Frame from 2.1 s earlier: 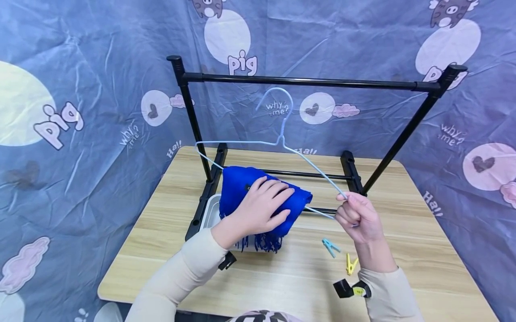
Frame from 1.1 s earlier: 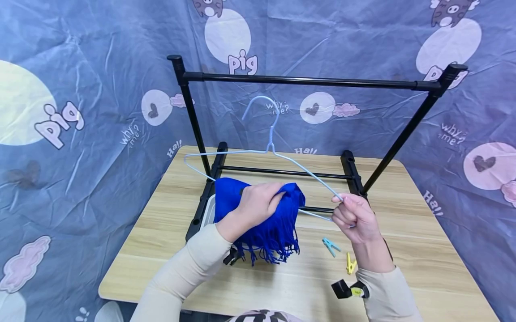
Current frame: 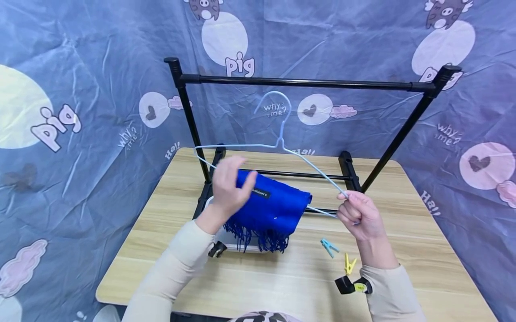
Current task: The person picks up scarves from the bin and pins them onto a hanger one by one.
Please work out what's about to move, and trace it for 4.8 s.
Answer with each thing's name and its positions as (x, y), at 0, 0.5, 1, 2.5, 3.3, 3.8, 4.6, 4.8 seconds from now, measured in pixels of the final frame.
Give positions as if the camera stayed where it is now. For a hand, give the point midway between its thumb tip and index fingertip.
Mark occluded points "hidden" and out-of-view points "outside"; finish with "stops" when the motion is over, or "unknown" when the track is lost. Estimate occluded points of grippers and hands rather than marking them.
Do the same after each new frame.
light blue wire hanger: (280, 146) (280, 151) (282, 152) (290, 153) (283, 144) (275, 133) (268, 128) (269, 128)
blue fringed scarf: (262, 208) (263, 213) (262, 215) (266, 214) (266, 205) (264, 197) (261, 193) (261, 193)
left hand: (257, 167) (223, 150) (217, 155) (215, 163) (206, 161) (199, 156) (194, 154) (195, 155)
right hand: (352, 199) (356, 201) (354, 204) (356, 190) (361, 187) (334, 235) (337, 258) (338, 252)

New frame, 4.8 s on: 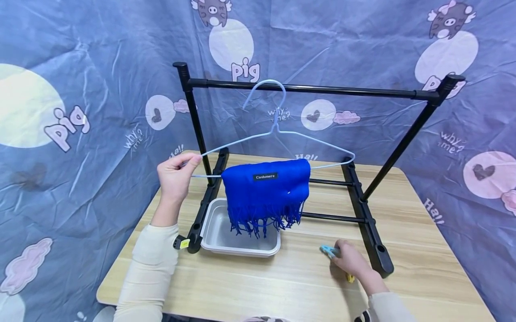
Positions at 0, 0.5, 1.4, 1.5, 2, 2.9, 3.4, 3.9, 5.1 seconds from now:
light blue wire hanger: (275, 131) (273, 132) (277, 136) (278, 136) (281, 138) (281, 137) (280, 138) (280, 140) (282, 142)
blue clothespin: (329, 251) (333, 225) (324, 169) (321, 168) (315, 171) (317, 172) (316, 172) (312, 175) (311, 176)
right hand: (341, 257) (345, 225) (341, 168) (337, 167) (328, 168) (327, 171) (326, 172) (328, 172) (324, 173)

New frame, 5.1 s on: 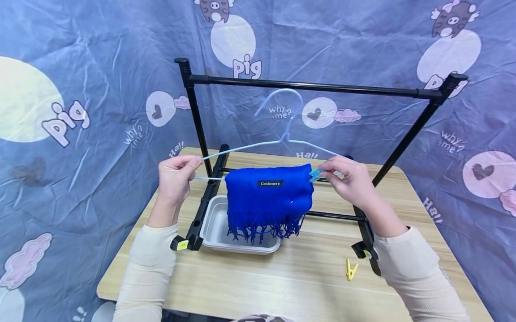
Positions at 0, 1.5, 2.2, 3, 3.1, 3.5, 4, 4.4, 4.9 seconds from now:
light blue wire hanger: (285, 140) (280, 134) (280, 132) (277, 129) (277, 127) stops
blue clothespin: (315, 174) (316, 169) (316, 167) (314, 163) stops
yellow clothespin: (351, 270) (351, 270) (351, 270) (351, 270) (351, 270) (349, 266) (341, 252) (316, 232) (303, 191)
right hand: (326, 172) (325, 169) (357, 214) (355, 265) (354, 269) (357, 266) (346, 251) (324, 232) (313, 192)

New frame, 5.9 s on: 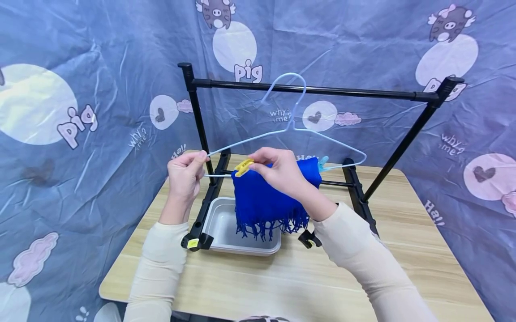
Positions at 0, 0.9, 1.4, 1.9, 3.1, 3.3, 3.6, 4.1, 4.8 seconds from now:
blue clothespin: (322, 164) (321, 166) (322, 168) (323, 169) (320, 173) (322, 169) (322, 169) (326, 178) (325, 179)
yellow clothespin: (244, 167) (236, 172) (234, 175) hidden (222, 172) stops
right hand: (253, 162) (243, 167) (235, 171) (234, 176) (318, 143) (348, 142) (356, 152) (357, 165) (359, 168)

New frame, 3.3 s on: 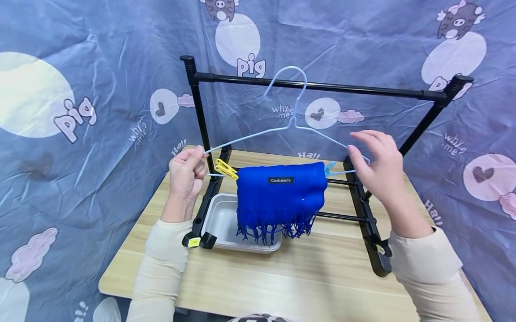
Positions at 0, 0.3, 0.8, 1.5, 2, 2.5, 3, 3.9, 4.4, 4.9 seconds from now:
light blue wire hanger: (293, 126) (292, 127) (295, 132) (297, 133) (295, 134) (292, 139) stops
blue clothespin: (329, 169) (329, 169) (332, 178) (331, 179) stops
left hand: (205, 151) (206, 152) (207, 154) (212, 153) (218, 155) (217, 157) (219, 159) (214, 159) stops
right hand: (356, 141) (363, 152) (363, 164) (365, 167) (364, 168) (361, 170) (364, 170) (343, 185) (348, 183) (345, 181)

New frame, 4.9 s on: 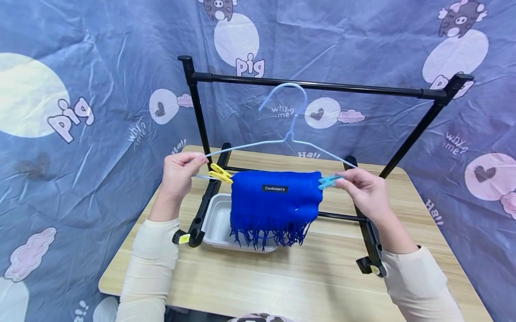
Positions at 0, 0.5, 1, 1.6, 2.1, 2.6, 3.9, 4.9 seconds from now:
blue clothespin: (329, 182) (326, 186) (330, 182) (330, 182) (329, 182) (328, 182) (327, 185) (340, 190)
right hand: (345, 180) (340, 184) (340, 181) (346, 179) (344, 179) (339, 181) (368, 173) (374, 178)

